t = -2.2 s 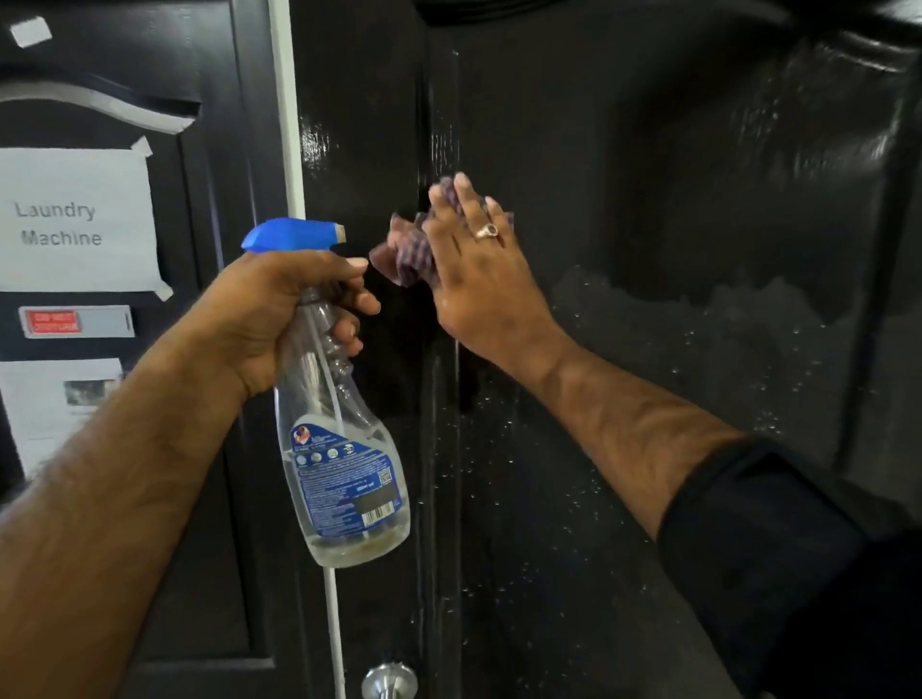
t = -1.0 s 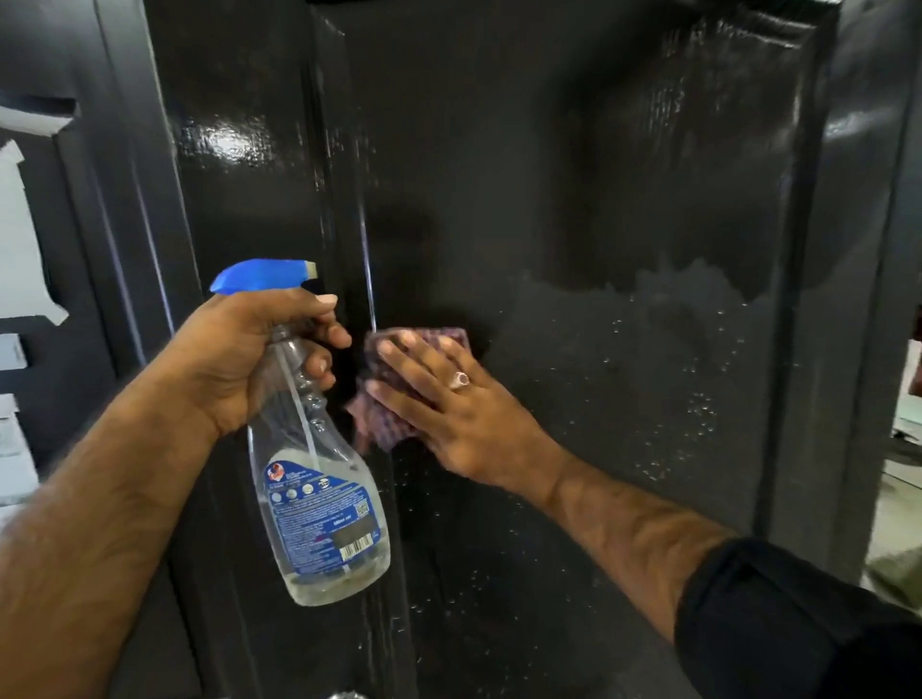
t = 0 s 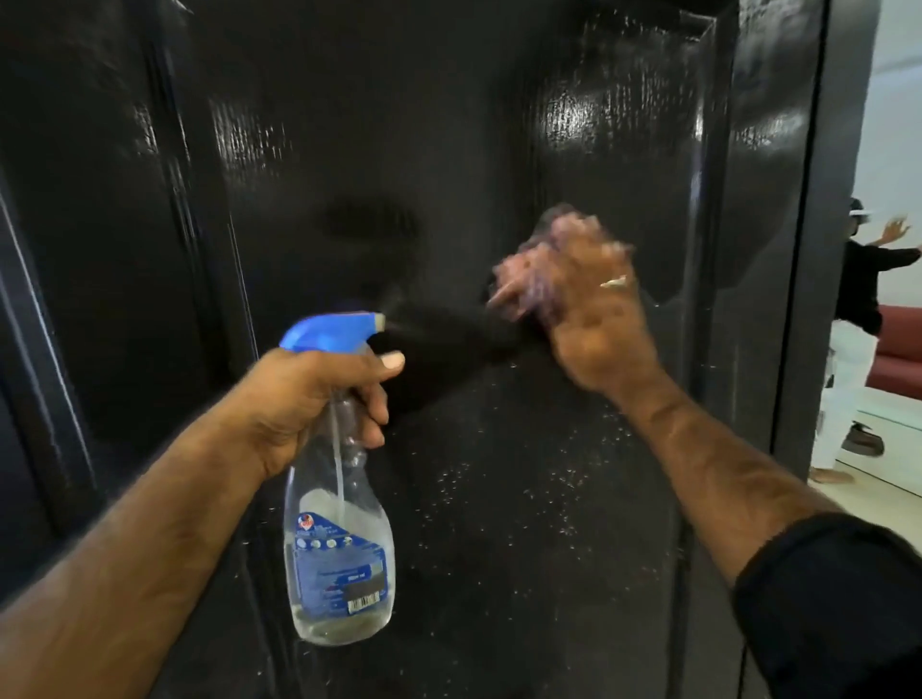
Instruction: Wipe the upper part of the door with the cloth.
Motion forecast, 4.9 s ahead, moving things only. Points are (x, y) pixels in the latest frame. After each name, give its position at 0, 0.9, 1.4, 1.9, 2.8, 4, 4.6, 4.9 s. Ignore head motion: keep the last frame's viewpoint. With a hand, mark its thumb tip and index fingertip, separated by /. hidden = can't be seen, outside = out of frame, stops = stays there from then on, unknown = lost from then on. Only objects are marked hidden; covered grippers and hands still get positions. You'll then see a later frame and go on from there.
clear spray bottle with blue nozzle: (337, 490) (570, 445) (621, 435) (656, 405) (694, 403) (698, 478) (652, 552) (603, 589)
purple checkered cloth: (545, 270) (564, 363) (659, 298) (651, 279) (710, 297) (739, 365) (677, 309) (633, 443)
left hand: (408, 369)/(377, 384) (622, 307)/(549, 320) (649, 298)/(623, 313) (689, 283)/(663, 298) (733, 284)/(708, 304) (716, 374)/(695, 388) (651, 458)/(627, 469) (605, 482)/(567, 499)
right hand: (553, 287)/(555, 239) (590, 359)/(571, 317) (656, 328)/(672, 274) (645, 335)/(663, 278) (703, 332)/(718, 280) (743, 389)/(737, 342) (663, 340)/(690, 288) (625, 453)/(626, 402)

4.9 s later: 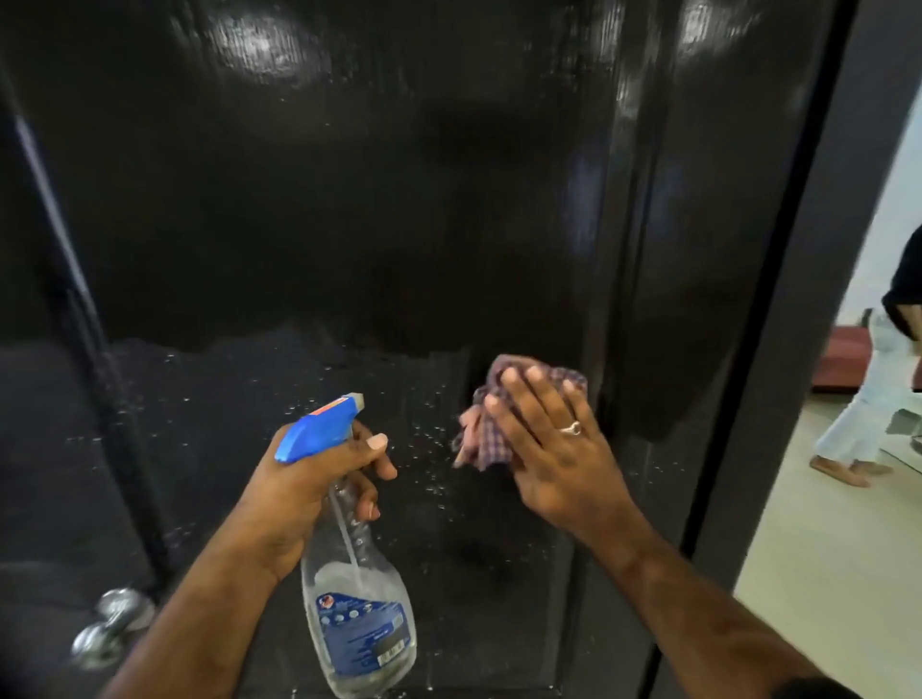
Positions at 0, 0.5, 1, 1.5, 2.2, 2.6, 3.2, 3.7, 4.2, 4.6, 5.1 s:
clear spray bottle with blue nozzle: (349, 559) (203, 549) (45, 520) outside outside outside outside outside outside outside outside
purple checkered cloth: (507, 409) (435, 337) (321, 297) (174, 285) (117, 423) (111, 431) (64, 379) outside outside (50, 346) (122, 402)
left hand: (389, 445)/(368, 456) (236, 436)/(231, 441) (82, 423)/(95, 428) outside outside outside outside outside outside outside outside
right hand: (503, 419)/(502, 361) (437, 370)/(431, 310) (301, 330)/(313, 274) (167, 322)/(177, 262) (151, 428)/(95, 379) (146, 447)/(90, 390) (103, 398)/(35, 336) outside outside (77, 406)/(33, 340) (131, 447)/(113, 382)

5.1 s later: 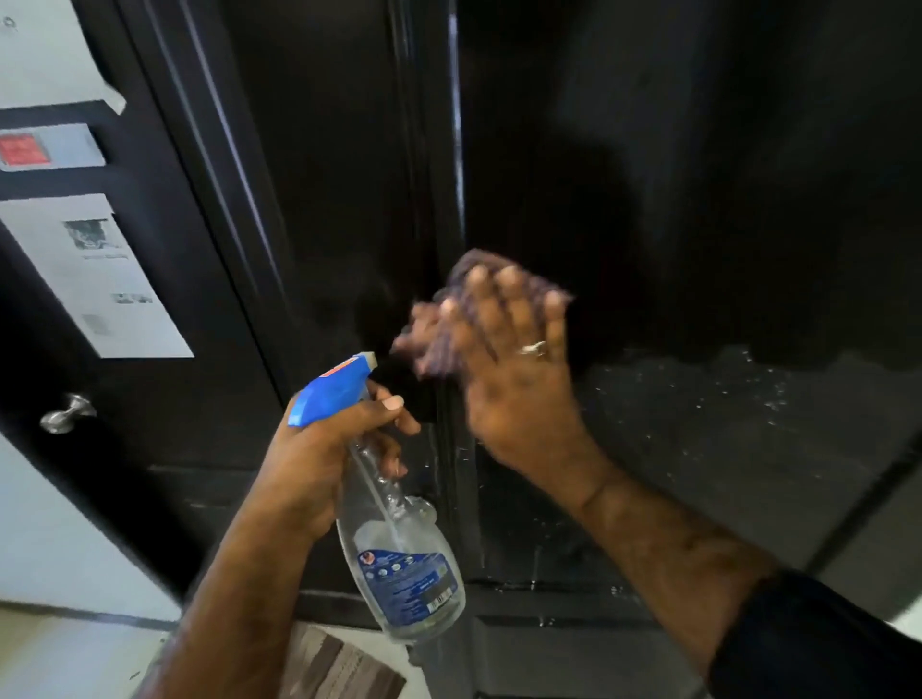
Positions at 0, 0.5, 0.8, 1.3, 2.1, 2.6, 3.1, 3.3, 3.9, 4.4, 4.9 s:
clear spray bottle with blue nozzle: (386, 509) (426, 520) (507, 559) (585, 559) (609, 486) (755, 491) (863, 486) (874, 478) (920, 555) outside outside
purple checkered cloth: (468, 314) (475, 418) (480, 314) (609, 306) (864, 234) (857, 285) outside outside outside outside outside
left hand: (400, 408)/(390, 409) (422, 412)/(407, 413) (485, 441)/(467, 438) (569, 440)/(550, 442) (648, 401)/(628, 399) (808, 397)/(723, 391) (876, 391)/(848, 390) (883, 382)/(862, 385) outside outside outside
right hand: (473, 362)/(467, 291) (502, 445)/(456, 397) (502, 364)/(474, 294) (616, 379)/(610, 320) (788, 300)/(853, 237) (819, 329)/(898, 266) outside outside outside outside outside

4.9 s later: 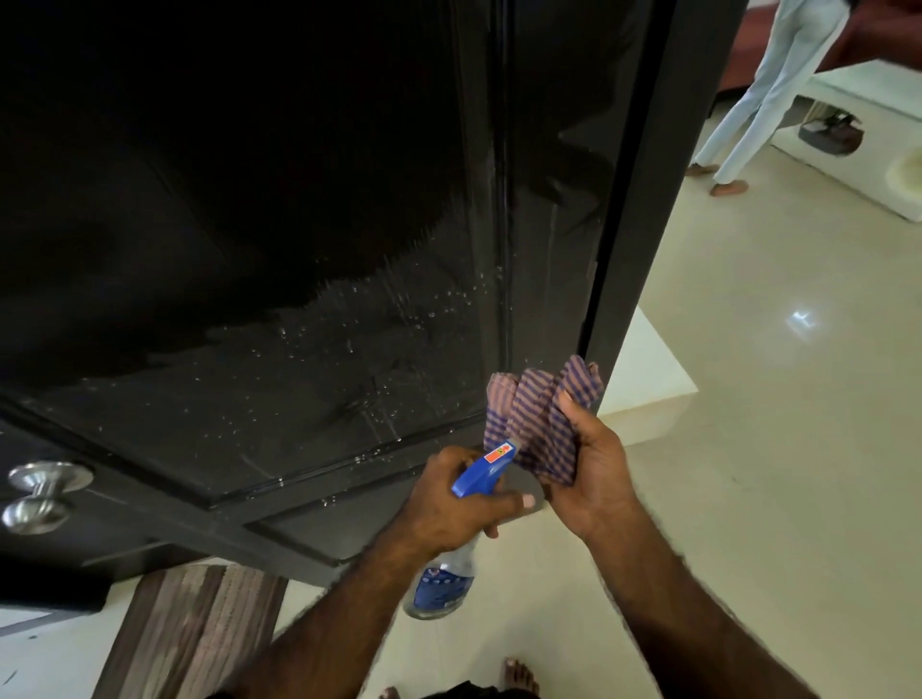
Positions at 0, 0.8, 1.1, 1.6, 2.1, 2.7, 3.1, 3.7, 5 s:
clear spray bottle with blue nozzle: (454, 540) (465, 343) (414, 324) (380, 297) (336, 324) (182, 407) (124, 410) outside outside
purple checkered cloth: (542, 418) (632, 218) (543, 133) (475, 58) (458, 94) (386, 228) (432, 199) (78, 361) outside
left hand: (528, 490)/(495, 499) (512, 264)/(479, 262) (449, 230)/(425, 241) (398, 198)/(372, 208) (346, 221)/(313, 235) (176, 290)/(145, 308) (122, 300)/(94, 326) outside outside
right hand: (561, 400)/(539, 386) (671, 165)/(656, 150) (505, 180)/(556, 98) (447, 153)/(481, 57) (429, 159)/(465, 61) (378, 271)/(379, 186) (402, 220)/(456, 166) (135, 392)/(28, 347) outside

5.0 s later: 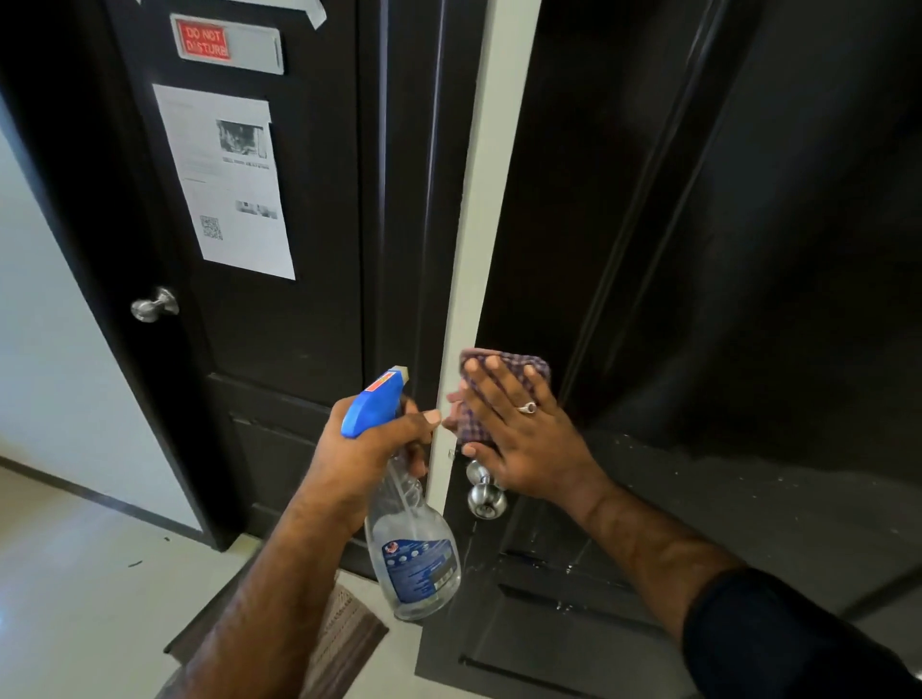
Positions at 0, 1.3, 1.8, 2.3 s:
clear spray bottle with blue nozzle: (403, 502) (461, 543) (481, 567) (574, 607)
purple checkered cloth: (493, 395) (568, 446) (551, 431) (640, 469)
left hand: (432, 419)/(418, 434) (500, 468)/(482, 476) (514, 504)/(499, 488) (605, 549)/(594, 542)
right hand: (469, 437)/(465, 378) (562, 466)/(563, 426) (532, 450)/(532, 415) (640, 478)/(654, 444)

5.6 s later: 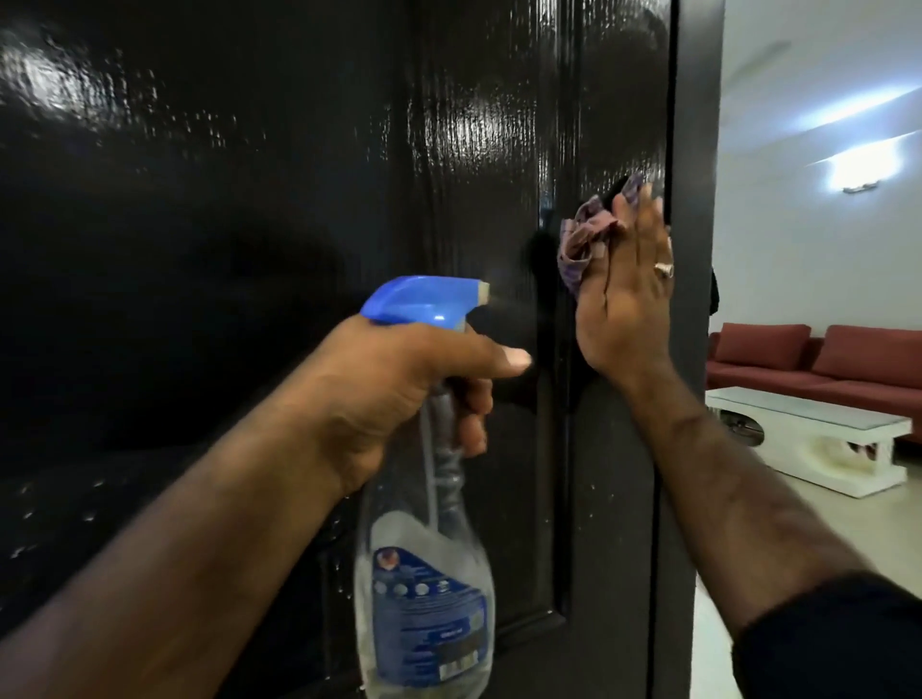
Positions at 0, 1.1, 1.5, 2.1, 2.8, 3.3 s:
clear spray bottle with blue nozzle: (426, 504) (427, 557) (414, 557) (397, 558) (458, 628) outside
purple checkered cloth: (598, 238) (588, 319) (581, 313) (569, 304) (562, 391) (612, 452)
left hand: (533, 374)/(493, 379) (517, 407)/(463, 406) unknown
right hand: (605, 248)/(628, 199) (577, 337)/(592, 274) unknown

